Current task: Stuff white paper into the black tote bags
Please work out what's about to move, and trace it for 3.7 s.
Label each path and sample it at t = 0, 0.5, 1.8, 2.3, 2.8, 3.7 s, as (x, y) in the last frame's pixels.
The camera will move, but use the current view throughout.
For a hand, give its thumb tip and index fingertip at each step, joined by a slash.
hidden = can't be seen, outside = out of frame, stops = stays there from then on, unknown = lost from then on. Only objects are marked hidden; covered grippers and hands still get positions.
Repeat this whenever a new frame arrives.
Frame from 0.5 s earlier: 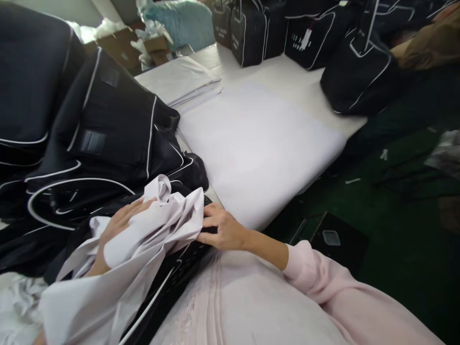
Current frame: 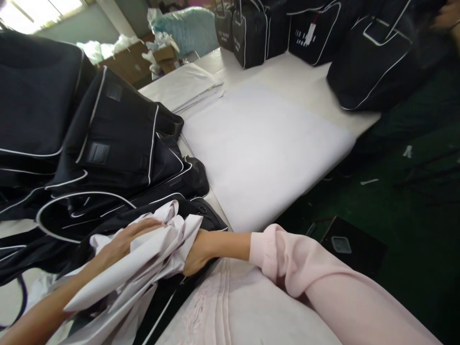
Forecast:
black tote bag with white piping: (158, 297) (163, 267) (141, 273) (128, 276) (165, 220) (176, 244)
crumpled white paper: (137, 264) (145, 249) (141, 264) (154, 250) (169, 232) (164, 230)
left hand: (145, 240)/(159, 227) (183, 226)/(192, 221) (179, 232)/(187, 228) unknown
right hand: (181, 268)/(177, 267) (188, 246)/(193, 246) (183, 208)/(176, 198) (174, 213)/(176, 216) (190, 197)/(187, 201) (176, 260)/(185, 251)

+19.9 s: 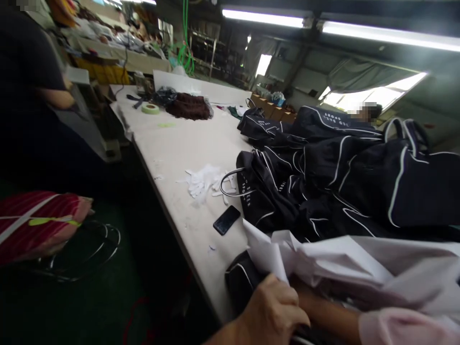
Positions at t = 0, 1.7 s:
black tote bag with white piping: (280, 307) outside
large white paper sheet: (352, 268) outside
left hand: (303, 322)/(303, 326) (297, 244)/(284, 225)
right hand: (261, 283)/(271, 291) (383, 342)/(369, 296)

